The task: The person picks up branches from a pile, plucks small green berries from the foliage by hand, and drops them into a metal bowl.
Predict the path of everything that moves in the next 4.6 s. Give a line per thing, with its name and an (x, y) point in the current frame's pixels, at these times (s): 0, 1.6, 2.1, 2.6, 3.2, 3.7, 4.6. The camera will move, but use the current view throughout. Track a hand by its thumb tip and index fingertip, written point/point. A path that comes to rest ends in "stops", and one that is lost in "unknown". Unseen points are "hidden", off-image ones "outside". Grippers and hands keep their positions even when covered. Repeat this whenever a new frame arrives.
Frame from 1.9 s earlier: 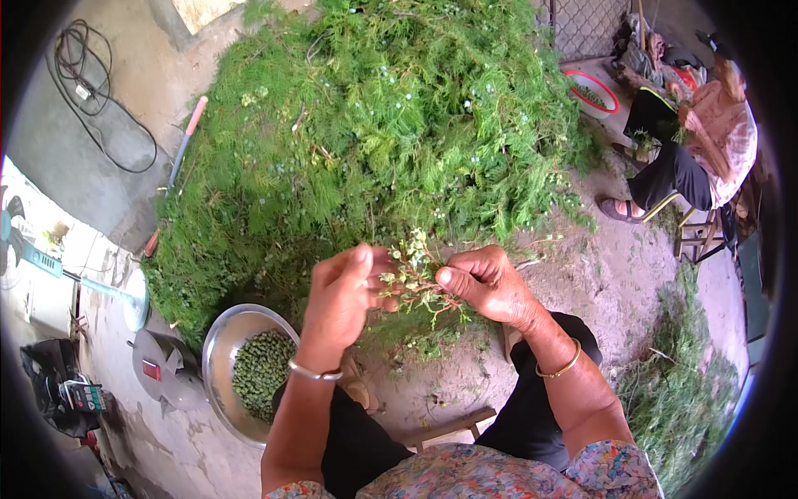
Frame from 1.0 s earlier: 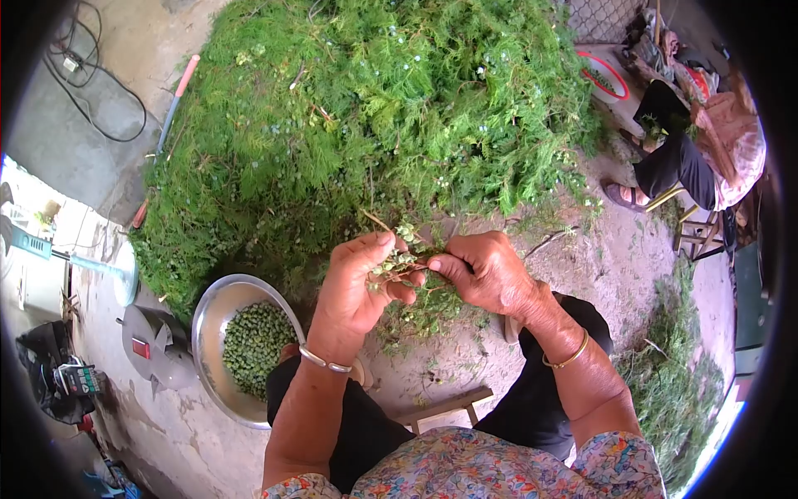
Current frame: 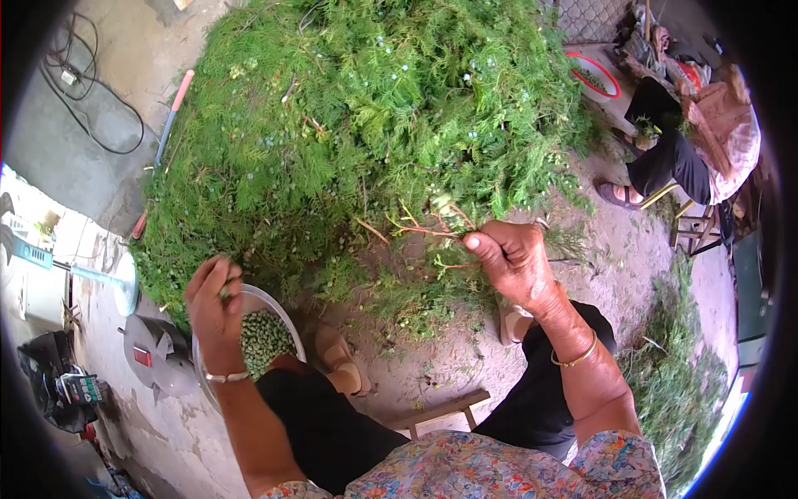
reddish cypress branch with berries: (439, 231) hidden hidden hidden (465, 214) (387, 242) (396, 261)
handful of green berries: hidden hidden hidden hidden (465, 224) (381, 253) (396, 267)

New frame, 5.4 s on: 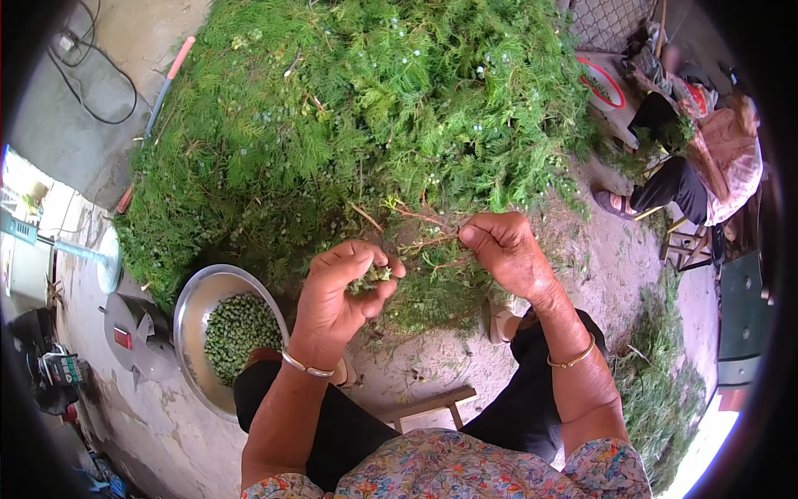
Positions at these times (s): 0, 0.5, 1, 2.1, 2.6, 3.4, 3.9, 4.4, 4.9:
reddish cypress branch with berries: (430, 235) (416, 266) (422, 266) (419, 239) (457, 187) (473, 207) (457, 218) (420, 207) (313, 197)
handful of green berries: (374, 274) (395, 294) (404, 298) hidden (378, 266) hidden hidden hidden hidden
left hand: (364, 254)/(378, 253) (410, 263)/(407, 264) (420, 273)/(422, 274) (423, 256)/(428, 257) (370, 247)/(391, 246) (192, 331)/(159, 315) (431, 275)/(424, 237) (384, 230)/(391, 218) (305, 215)/(315, 205)
right hand: (463, 232)/(482, 246) (438, 263)/(459, 272) (444, 261)/(456, 266) (439, 259)/(447, 269) (466, 219)/(473, 236) (557, 163)/(542, 180) (545, 169)/(532, 197) (533, 167)/(485, 185) (456, 240)/(439, 266)

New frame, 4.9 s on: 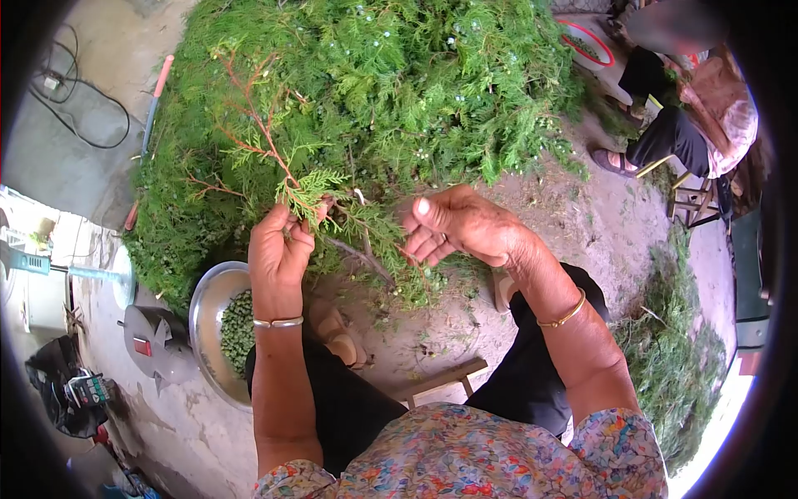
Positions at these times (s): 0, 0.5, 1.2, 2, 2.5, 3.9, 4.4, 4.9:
reddish cypress branch with berries: (289, 181) (278, 185) (263, 197) (333, 202) hidden hidden hidden hidden
bunch of loose cypress sprigs: hidden hidden hidden hidden hidden (455, 224) (436, 219) (380, 167)
left hand: (283, 198)/(293, 189) (271, 201)/(273, 203) (293, 193)/(303, 192) (312, 210)/(330, 209) (275, 221)/(283, 222) (458, 243)/(455, 203) (429, 235)/(432, 231) (380, 173)/(372, 157)
right hand: (415, 200)/(411, 230) (415, 233)/(416, 241) (110, 339)/(129, 299) (389, 262)/(389, 273) (744, 331)/(726, 322) (511, 263)/(515, 257) (508, 226)/(508, 228) (479, 177)/(476, 182)

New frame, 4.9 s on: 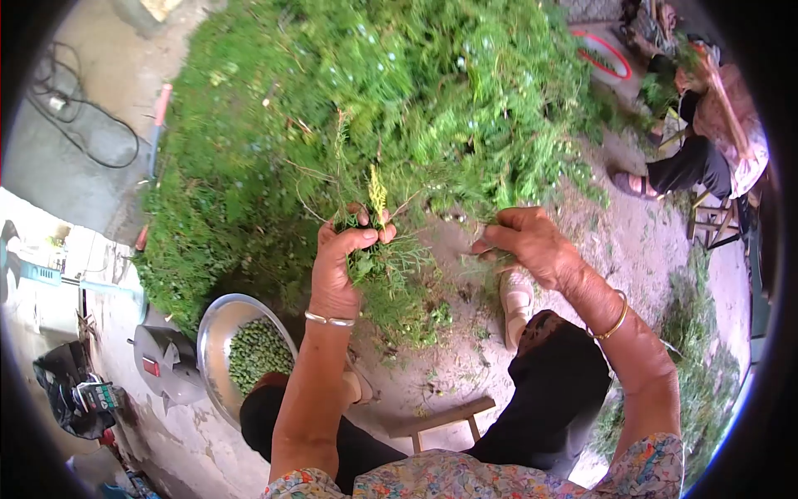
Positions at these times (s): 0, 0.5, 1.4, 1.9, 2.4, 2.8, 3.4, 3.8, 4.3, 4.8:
bunch of loose cypress sprigs: (372, 231) (413, 255) (440, 236) (442, 239) (427, 245) (430, 251) (432, 244) (475, 215) (684, 284) hidden
left hand: (371, 238)/(362, 218) (416, 300)/(401, 251) (448, 311)/(448, 308) (414, 273)/(418, 257) (425, 283)/(437, 278) (441, 317)/(447, 315) (429, 271)/(427, 276) (440, 316)/(437, 322) (364, 288)/(378, 284) (286, 274)/(298, 274)
right hand: (487, 234)/(485, 237) (390, 266)/(389, 252) (476, 194)/(461, 184) (467, 201)/(455, 196) (458, 204)/(444, 192) (471, 199)/(458, 193) (459, 197)/(442, 199) (487, 179)/(481, 178) (685, 290)/(689, 282) (708, 429)/(710, 430)

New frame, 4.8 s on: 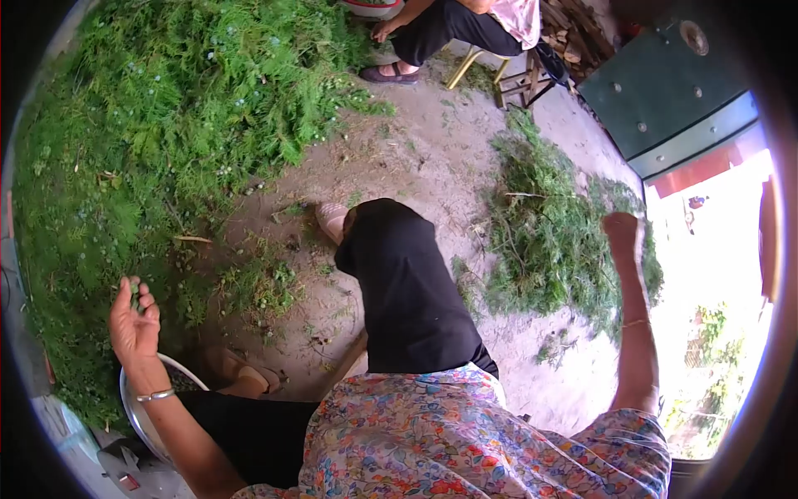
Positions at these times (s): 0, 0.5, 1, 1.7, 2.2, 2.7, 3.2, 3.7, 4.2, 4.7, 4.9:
leafy green cypress sprig: hidden (185, 301) (185, 301) (184, 260) (178, 203) (148, 226) (154, 238) (166, 235) (162, 239) (475, 124) hidden
left hand: (122, 281)/(131, 278) (159, 443)/(164, 448) (167, 322)/(159, 311) (188, 280)/(188, 272) (203, 258)/(198, 247) (134, 227)/(124, 227) (94, 245)/(112, 250) (151, 244)/(154, 243) (88, 253)/(100, 256) (101, 274)/(104, 268) (91, 322)/(93, 317)
right hand: (604, 221)/(609, 221) (291, 175)/(293, 156) (229, 218)/(230, 201) (221, 239)/(219, 225) (191, 198)/(193, 202) (186, 238)/(191, 236) (189, 244)/(203, 235) (212, 233)/(212, 227) (225, 232)/(205, 231) (519, 136)/(504, 117) (596, 187)/(603, 178)

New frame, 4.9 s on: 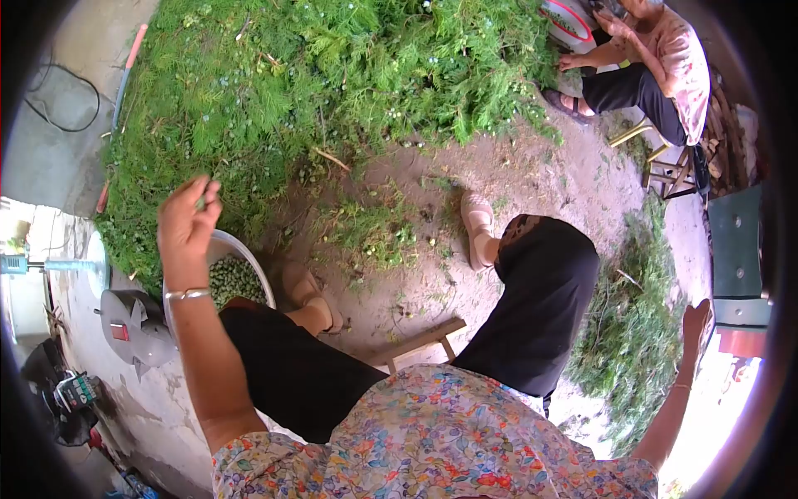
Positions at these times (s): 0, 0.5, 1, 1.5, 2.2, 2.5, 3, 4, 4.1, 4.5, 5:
small handful of green berries: hidden hidden hidden hidden hidden hidden hidden (427, 176) (419, 194) (371, 192) (342, 210)
left hand: (201, 181)/(205, 177) (191, 227)/(183, 220) (369, 280)/(364, 283) (395, 302)/(395, 295) (392, 293)/(392, 290) (323, 244)/(323, 242) (326, 227)/(326, 227) (429, 160)/(430, 154) (417, 179)/(418, 177) (375, 192)/(372, 193) (338, 201)/(340, 201)
right hand: (692, 307)/(701, 302) (567, 181)/(572, 165) (417, 169)/(417, 155) (422, 178)/(422, 161) (419, 186)/(418, 167) (413, 190)/(413, 172) (408, 193)/(410, 172) (439, 164)/(449, 163) (438, 173)/(445, 171) (448, 181)/(451, 153) (438, 189)/(445, 163)

